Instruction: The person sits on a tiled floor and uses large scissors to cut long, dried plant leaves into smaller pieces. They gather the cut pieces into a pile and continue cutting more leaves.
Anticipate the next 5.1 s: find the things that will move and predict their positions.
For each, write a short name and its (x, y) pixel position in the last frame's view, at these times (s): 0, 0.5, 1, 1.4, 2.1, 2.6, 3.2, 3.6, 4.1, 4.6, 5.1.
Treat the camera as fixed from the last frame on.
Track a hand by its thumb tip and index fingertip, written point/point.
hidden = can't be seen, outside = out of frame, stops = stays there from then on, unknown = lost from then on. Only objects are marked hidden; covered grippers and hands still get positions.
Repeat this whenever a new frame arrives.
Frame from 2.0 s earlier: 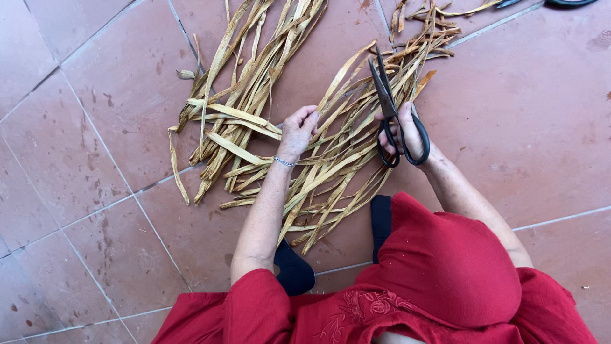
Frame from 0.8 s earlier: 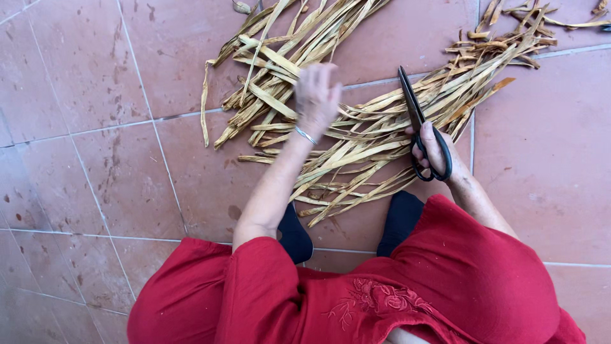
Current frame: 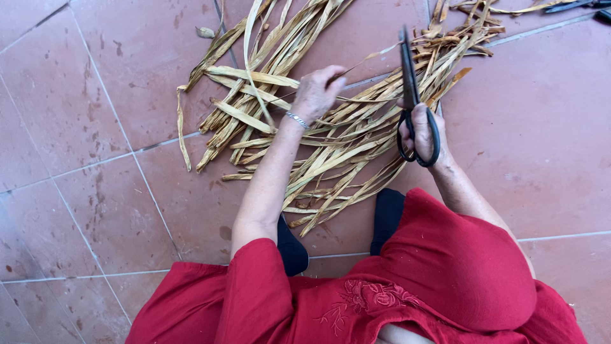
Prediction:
large black scissors: (412, 103) (400, 98) (407, 107) (406, 113) (416, 94) (417, 81) (416, 46) (432, 45) (401, 121) (416, 109) (420, 111)
long dried leaf: hidden hidden hidden hidden (305, 17) (329, 91) (328, 105) (319, 101) (330, 107) (337, 143) hidden
left hand: (343, 79)/(343, 72) (345, 86)/(345, 86) (315, 116)/(314, 109) (338, 151)/(334, 145) (306, 20)/(307, 15) (324, 100)/(323, 95) (313, 124)/(312, 112) (308, 116)/(307, 109) (330, 118)/(319, 99) (320, 183)/(319, 151) (299, 86)/(293, 84)
right hand: (421, 104)/(399, 104) (412, 96)/(388, 104) (416, 105)/(394, 112) (412, 112)/(395, 120) (431, 98)/(404, 93) (445, 72)/(400, 88) (430, 26)/(401, 55) (443, 39)/(416, 49) (408, 113)/(392, 126) (426, 109)/(409, 117) (429, 114)/(410, 116)

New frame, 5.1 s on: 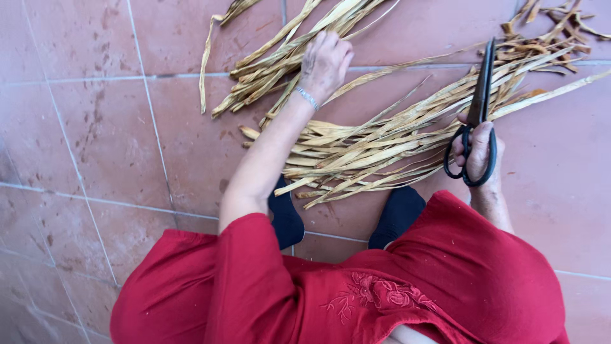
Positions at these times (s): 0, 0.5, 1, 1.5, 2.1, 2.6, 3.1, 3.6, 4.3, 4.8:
large black scissors: (477, 115) (462, 116) (464, 111) (470, 98) (488, 90) (460, 110) (474, 101) (484, 101) (470, 87) (478, 72)
long dried leaf: (325, 40) (387, 61) (388, 76) (398, 80) (377, 100) (367, 104) (367, 104) hidden hidden hidden
long dried leaf: hidden hidden hidden hidden hidden outside (377, 63) (405, 53) (389, 56) (382, 77)
left hand: (354, 55)/(348, 51) (389, 60)/(394, 55) (409, 66)/(395, 49) (423, 66)/(429, 70) (430, 77)/(434, 75) outside (371, 60)/(371, 50) (437, 36)/(434, 28) (410, 45)/(415, 48) (409, 67)/(412, 69)
right hand: (490, 120)/(461, 118) (483, 122)/(446, 117) (486, 118)/(446, 113) (498, 103)/(450, 99) (503, 96)/(467, 89) (481, 109)/(443, 113) (496, 107)/(453, 103) (507, 107)/(462, 104) (495, 86)/(449, 90) (499, 71)/(457, 77)

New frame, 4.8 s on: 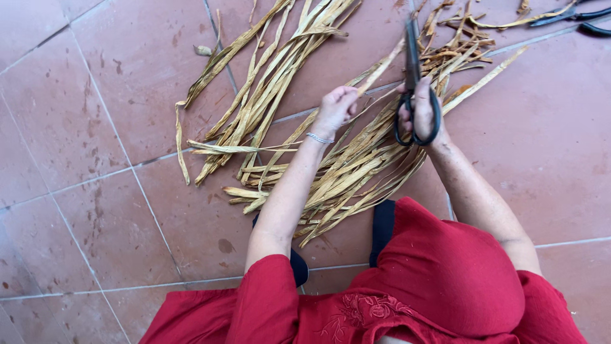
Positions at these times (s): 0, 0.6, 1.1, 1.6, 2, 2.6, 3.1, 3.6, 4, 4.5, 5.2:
large black scissors: (414, 84) (408, 108) (402, 105) (411, 103) (425, 97) (436, 97) (445, 101) (458, 96) (433, 97) (408, 95) (407, 83)
long dried leaf: (339, 107) (332, 132) (332, 132) hidden hidden hidden hidden hidden hidden hidden hidden
thin dried leaf: hidden (284, 45) (334, 68) (348, 88) (349, 90) (306, 51) (255, 75) hidden hidden hidden hidden
long pale dried leaf: hidden hidden hidden hidden hidden hidden hidden hidden (309, 44) (324, 100) (322, 122)
left hand: (357, 93)/(361, 94) (305, 41)/(297, 25) (346, 58)/(348, 62) (364, 77)/(366, 81) (363, 93)/(360, 91) (242, 25)/(262, 25) (240, 45)/(256, 45) (349, 125)/(346, 114) (333, 40)/(329, 38) (336, 90)/(344, 89) (331, 115)/(340, 114)
right hand: (428, 79)/(401, 92) (421, 104)/(397, 116) (414, 109)/(394, 105) (421, 108)/(400, 104) (445, 107)/(413, 99) (463, 110)/(421, 99) (472, 111)/(430, 100) (487, 108)/(442, 94) (454, 104)/(417, 98) (431, 89)/(394, 101) (421, 74)/(394, 92)

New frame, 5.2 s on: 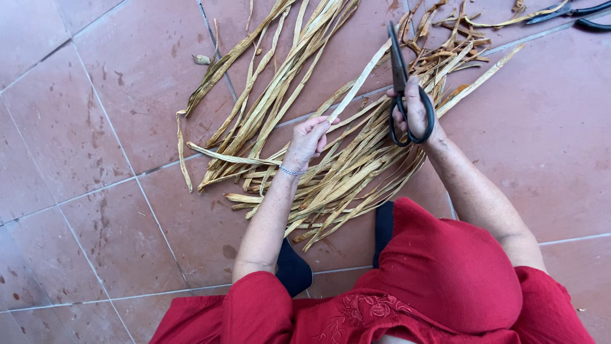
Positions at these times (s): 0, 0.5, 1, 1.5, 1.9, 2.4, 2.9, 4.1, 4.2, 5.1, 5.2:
large black scissors: (402, 86) (416, 89) (392, 101) (393, 81) (402, 78) (406, 116) (415, 118) (394, 101) (394, 103) (384, 111) (383, 108)
long dried leaf: hidden (299, 71) (316, 83) (318, 119) (325, 123) (335, 148) hidden hidden hidden hidden hidden
thin brown dried leaf: hidden hidden hidden hidden hidden hidden (316, 39) (333, 97) (338, 110) (352, 104) (352, 104)
left hand: (328, 122)/(337, 121) (319, 78)/(311, 69) (322, 80)/(324, 81) (322, 122)/(324, 120) (326, 125)/(327, 123) (356, 153)/(354, 140) (335, 44)/(330, 33) (340, 102)/(344, 95) (338, 108)/(343, 99) (336, 79)/(336, 82) (340, 84)/(340, 87)
right hand: (415, 77)/(390, 95) (432, 86)/(402, 98) (408, 102)/(382, 109) (413, 71)/(380, 92) (416, 72)/(389, 88) (418, 110)/(393, 125) (427, 119)/(402, 122) (400, 104)/(381, 109) (402, 104)/(382, 111) (390, 116)/(379, 125) (385, 115)/(382, 132)

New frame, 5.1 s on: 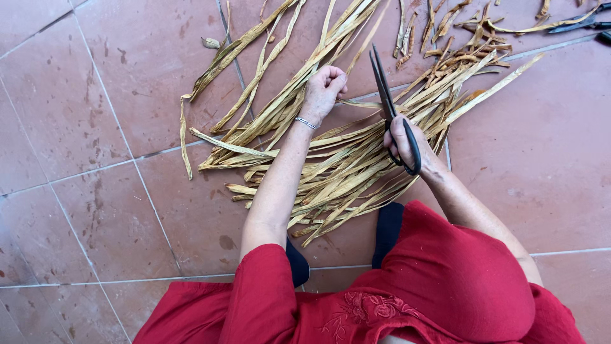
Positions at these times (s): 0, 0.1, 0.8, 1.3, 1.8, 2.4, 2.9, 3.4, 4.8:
large black scissors: (391, 113) (390, 109) (397, 113) (402, 107) (387, 105) (404, 99) (413, 105) (394, 101) (406, 101)
long dried leaf: (334, 84) (340, 88) (334, 97) hidden hidden hidden hidden hidden hidden
long dried leaf: hidden hidden hidden (340, 52) (333, 90) (332, 100) hidden hidden hidden
long dried leaf: hidden hidden hidden hidden hidden hidden (324, 68) (335, 94) (335, 107)
left hand: (344, 77)/(344, 80) (347, 82)/(348, 85) (352, 86)/(351, 88) (343, 50)/(343, 48) (338, 90)/(347, 87) (350, 101)/(353, 100) (340, 66)/(335, 62) (347, 90)/(349, 87) (356, 109)/(357, 99)
right hand: (397, 119)/(385, 127) (392, 117)/(387, 134) (406, 110)/(384, 121) (413, 109)/(391, 114) (406, 104)/(374, 114) (415, 103)/(390, 104) (420, 113)/(399, 110) (408, 103)/(384, 107) (426, 108)/(392, 108)

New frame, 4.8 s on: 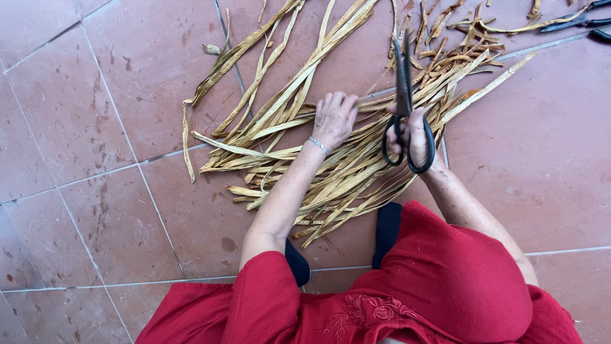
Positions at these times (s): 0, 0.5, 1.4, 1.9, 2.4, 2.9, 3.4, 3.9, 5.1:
large black scissors: (404, 103) (399, 116) (393, 114) (394, 111) (394, 99) (408, 97) (410, 100) (406, 107) (447, 58)
long dried leaf: hidden (319, 55) (328, 60) (326, 57) (337, 76) (340, 93) hidden hidden hidden
small bunch of dried leaves: hidden hidden hidden hidden (333, 58) (333, 58) (335, 49) (344, 40) (330, 60)
left hand: (355, 111)/(356, 102) (333, 61)/(333, 54) (343, 52)/(335, 46) (336, 49)/(333, 50) (354, 68)/(356, 71) (365, 82)/(364, 84) (350, 54)/(346, 41) (353, 41)/(351, 39) (339, 61)/(340, 58)
right hand: (423, 111)/(391, 111) (413, 113)/(387, 120) (399, 120)/(382, 117) (399, 119)/(383, 114) (400, 104)/(385, 98) (415, 101)/(394, 101) (424, 95)/(395, 106) (418, 105)/(390, 111) (477, 54)/(426, 59)

